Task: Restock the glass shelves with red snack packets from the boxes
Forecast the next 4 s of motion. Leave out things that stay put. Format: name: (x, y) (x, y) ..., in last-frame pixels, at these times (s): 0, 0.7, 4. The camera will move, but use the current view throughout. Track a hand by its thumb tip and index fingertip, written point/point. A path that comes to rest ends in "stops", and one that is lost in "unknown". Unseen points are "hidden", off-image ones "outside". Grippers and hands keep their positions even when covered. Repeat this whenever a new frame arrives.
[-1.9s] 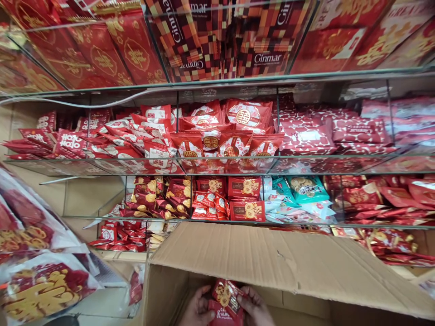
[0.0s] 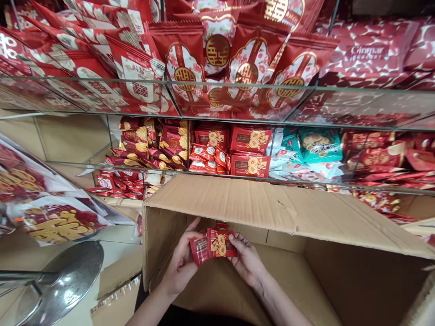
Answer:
red cookie snack packet: (222, 243) (228, 237) (207, 136)
left hand: (202, 259)/(201, 241) (201, 258)/(195, 220) (203, 134)/(201, 127)
right hand: (231, 236)/(230, 236) (239, 233)/(240, 233) (223, 254)/(225, 259)

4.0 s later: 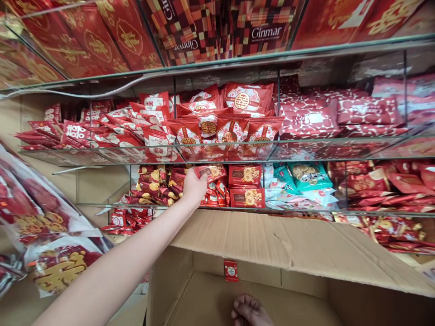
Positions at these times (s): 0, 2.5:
right hand: (234, 299)/(238, 307) (243, 282)/(237, 258)

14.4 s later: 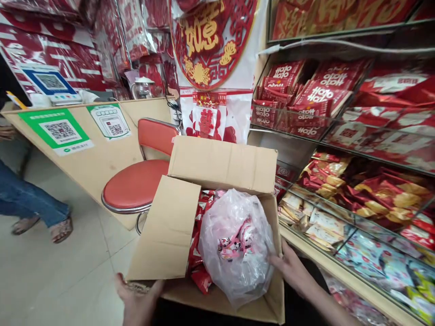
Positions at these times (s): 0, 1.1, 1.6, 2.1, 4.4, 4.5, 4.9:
cardboard box of red candies: (211, 235) (194, 229) (178, 243) (229, 230) (247, 233) (252, 231) (253, 218)
clear plastic bag of pink candies: (236, 244) (236, 244) (236, 244) (236, 244) (236, 244) (236, 244) (273, 210)
right hand: (269, 253)/(266, 229) (260, 213)/(261, 195) (228, 193)/(223, 191) (277, 198)/(276, 194) unknown

